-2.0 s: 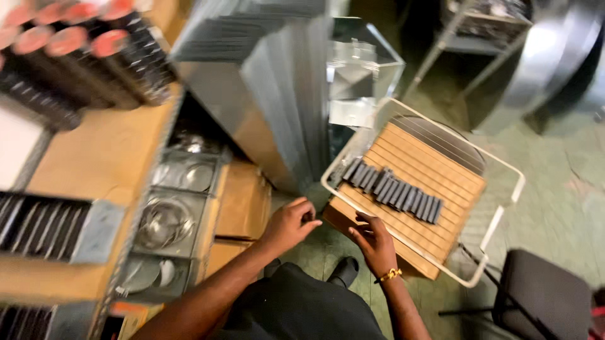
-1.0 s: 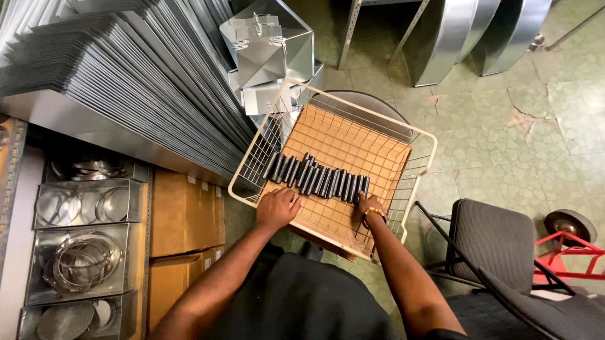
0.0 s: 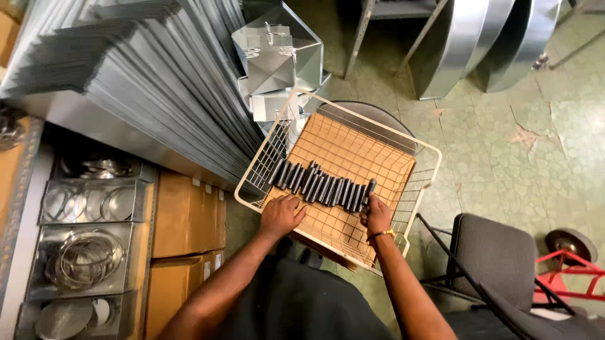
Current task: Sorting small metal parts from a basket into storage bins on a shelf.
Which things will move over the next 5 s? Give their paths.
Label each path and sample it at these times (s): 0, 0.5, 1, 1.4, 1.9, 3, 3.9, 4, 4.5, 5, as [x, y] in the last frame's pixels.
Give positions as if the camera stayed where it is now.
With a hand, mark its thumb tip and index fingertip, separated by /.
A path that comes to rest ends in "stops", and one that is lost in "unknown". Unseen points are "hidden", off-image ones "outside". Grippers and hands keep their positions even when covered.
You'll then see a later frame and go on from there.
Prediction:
short dark metal pipe: [370, 192] [283, 217] outside outside outside hidden hidden hidden hidden hidden
short dark metal pipe: [361, 197] [361, 197] [361, 197] [361, 197] [361, 197] [361, 197] [355, 202] [354, 197] [244, 221] outside
left hand: [308, 210]/[294, 210] [285, 219]/[290, 209] outside outside outside [274, 216]/[261, 215] [284, 215]/[278, 214] [286, 216]/[281, 212] [248, 224]/[242, 209] outside
right hand: [371, 193]/[366, 205] [287, 229]/[294, 241] [212, 238]/[211, 236] [130, 263]/[129, 258] [95, 271]/[96, 265] [306, 214]/[308, 218] [354, 205]/[362, 208] [351, 201]/[358, 204] [248, 226]/[242, 225] [116, 268]/[98, 250]

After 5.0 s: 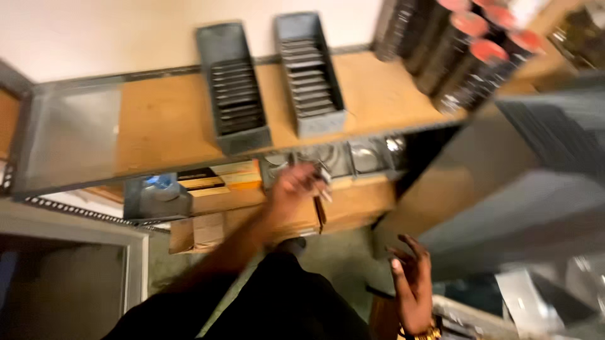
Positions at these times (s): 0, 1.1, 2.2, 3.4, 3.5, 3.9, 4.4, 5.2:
short dark metal pipe: [322, 181] [253, 81] hidden hidden hidden hidden hidden hidden
short dark metal pipe: outside outside outside outside outside [447, 338] [357, 199] [245, 92]
left hand: [320, 188]/[325, 172] [249, 110]/[249, 104] outside outside outside outside/[443, 332] [352, 209]/[363, 197] [237, 122]/[240, 107]
right hand: [397, 264]/[406, 241] [374, 198]/[381, 185] outside outside outside outside [359, 236]/[369, 220] [342, 186]/[349, 171]

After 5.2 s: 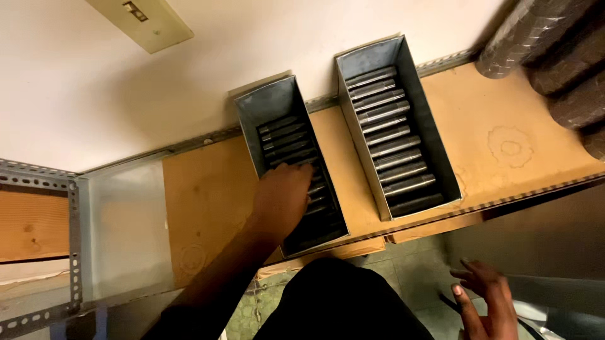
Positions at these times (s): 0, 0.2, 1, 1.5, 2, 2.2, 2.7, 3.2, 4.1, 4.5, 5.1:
short dark metal pipe: outside outside outside outside outside outside outside outside [371, 243] [317, 187] [319, 187]
left hand: [302, 200]/[304, 182] [303, 204]/[305, 179] [415, 211]/[402, 210] outside outside outside outside outside [367, 235]/[364, 217] [306, 195]/[298, 184] [314, 197]/[307, 178]
right hand: [457, 289]/[463, 264] [462, 292]/[467, 268] outside outside outside outside outside outside outside outside outside

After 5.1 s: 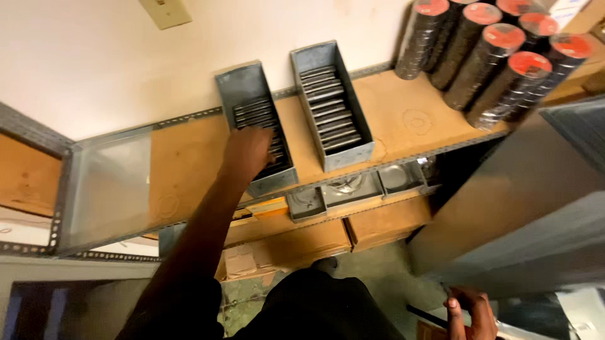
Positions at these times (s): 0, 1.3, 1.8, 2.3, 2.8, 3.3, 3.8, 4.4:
short dark metal pipe: outside outside outside outside outside outside [363, 201] [266, 134]
left hand: [272, 160]/[267, 144] outside outside outside outside outside [370, 215]/[378, 204] [273, 153]/[267, 151]
right hand: [454, 298]/[452, 292] outside outside outside outside outside [402, 234]/[400, 217] [382, 204]/[377, 197]

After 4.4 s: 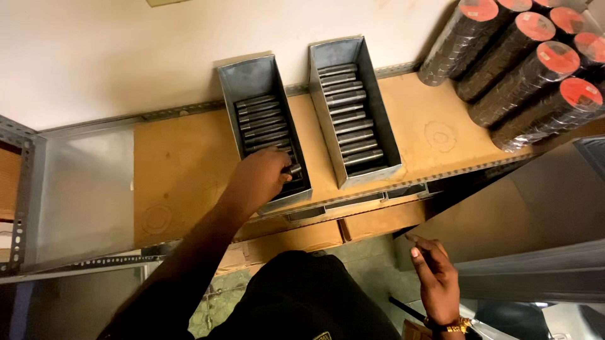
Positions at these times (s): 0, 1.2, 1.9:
left hand: [290, 178]/[283, 174] outside outside
right hand: [414, 251]/[407, 238] outside outside

